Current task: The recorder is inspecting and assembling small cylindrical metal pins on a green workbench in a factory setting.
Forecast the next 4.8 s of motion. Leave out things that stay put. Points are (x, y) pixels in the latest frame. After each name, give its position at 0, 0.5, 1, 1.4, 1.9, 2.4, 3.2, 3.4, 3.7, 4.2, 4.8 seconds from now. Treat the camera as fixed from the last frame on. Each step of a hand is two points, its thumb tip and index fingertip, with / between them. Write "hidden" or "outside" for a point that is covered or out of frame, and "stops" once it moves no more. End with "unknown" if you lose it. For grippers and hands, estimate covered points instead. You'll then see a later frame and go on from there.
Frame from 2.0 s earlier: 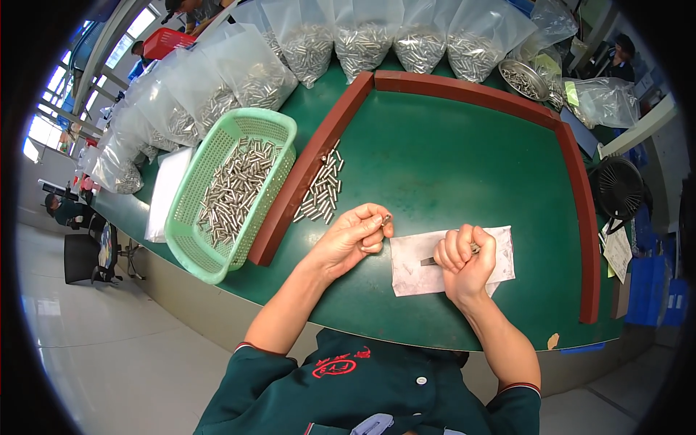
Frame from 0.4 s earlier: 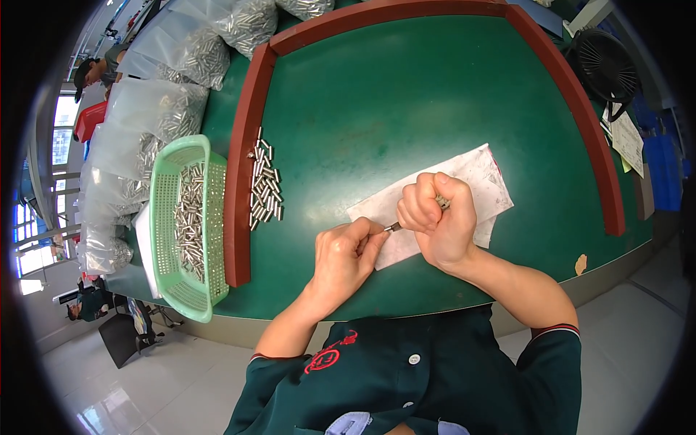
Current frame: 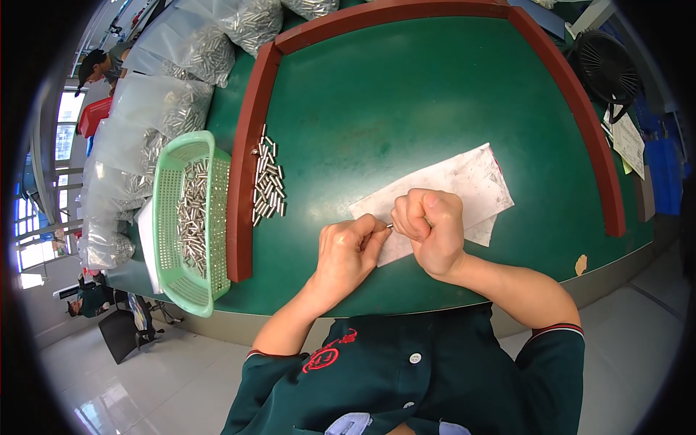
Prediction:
small cylindrical metal pin: (388, 226) (354, 212) hidden hidden hidden hidden hidden hidden hidden hidden hidden
small cylindrical metal pin: hidden hidden hidden (286, 167) (349, 201) (389, 227) (387, 228) (387, 230) (387, 230) (353, 216) hidden
left hand: (381, 233)/(375, 234) (346, 213)/(354, 213) (287, 181)/(287, 192) (286, 174)/(277, 177) (341, 207)/(344, 203) (377, 233)/(375, 229) (377, 235)/(374, 232) (379, 236)/(374, 235) (379, 236)/(374, 235) (338, 209)/(360, 204) (195, 216)/(189, 209)

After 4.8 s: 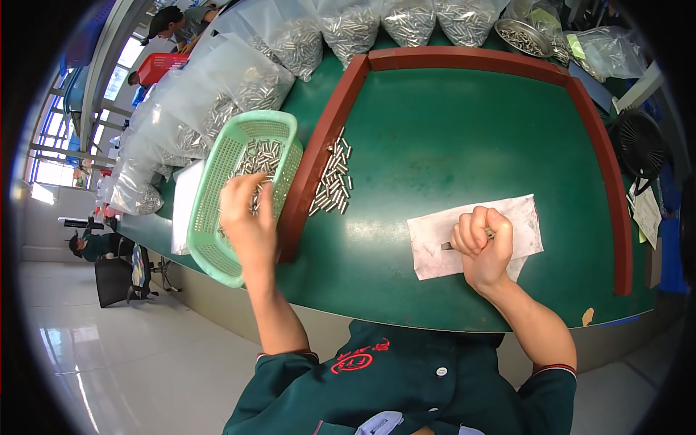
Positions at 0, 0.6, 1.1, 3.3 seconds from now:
left hand: (261, 187)/(256, 179) (340, 190)/(347, 179) (356, 185)/(357, 176) (416, 241)/(423, 237)

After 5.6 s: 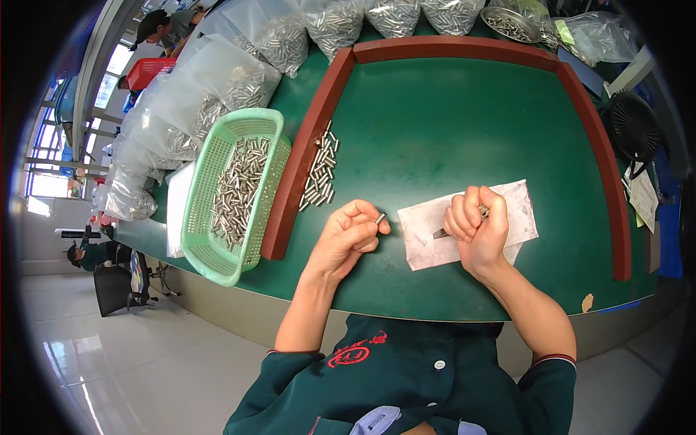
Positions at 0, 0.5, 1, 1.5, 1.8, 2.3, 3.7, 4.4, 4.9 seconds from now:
small cylindrical metal pin: (381, 219) (382, 219) (384, 219) (423, 239) (424, 239) (424, 239) (425, 239) (424, 238) (362, 229)

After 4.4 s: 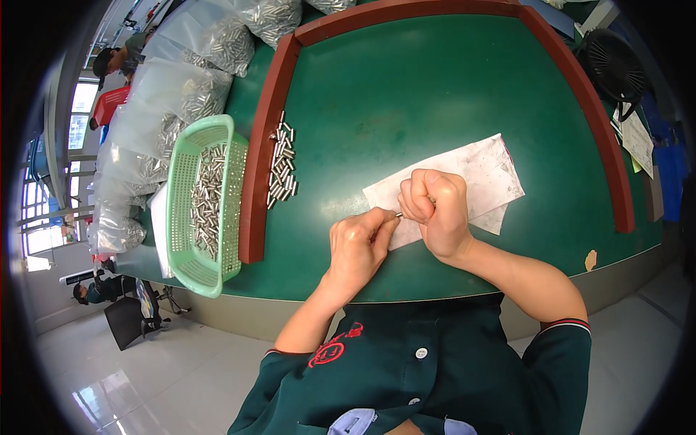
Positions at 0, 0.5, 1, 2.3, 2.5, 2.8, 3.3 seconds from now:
small cylindrical metal pin: (398, 215) (326, 217) hidden hidden hidden hidden hidden
left hand: (390, 222)/(386, 222) (316, 216)/(327, 217) (300, 196)/(289, 195) (326, 206)/(335, 204) (325, 205)/(338, 203) (320, 204)/(338, 203) (289, 189)/(281, 190)
right hand: (424, 171)/(430, 211) (431, 172)/(440, 208) (436, 166)/(442, 204) (439, 160)/(445, 199) stops

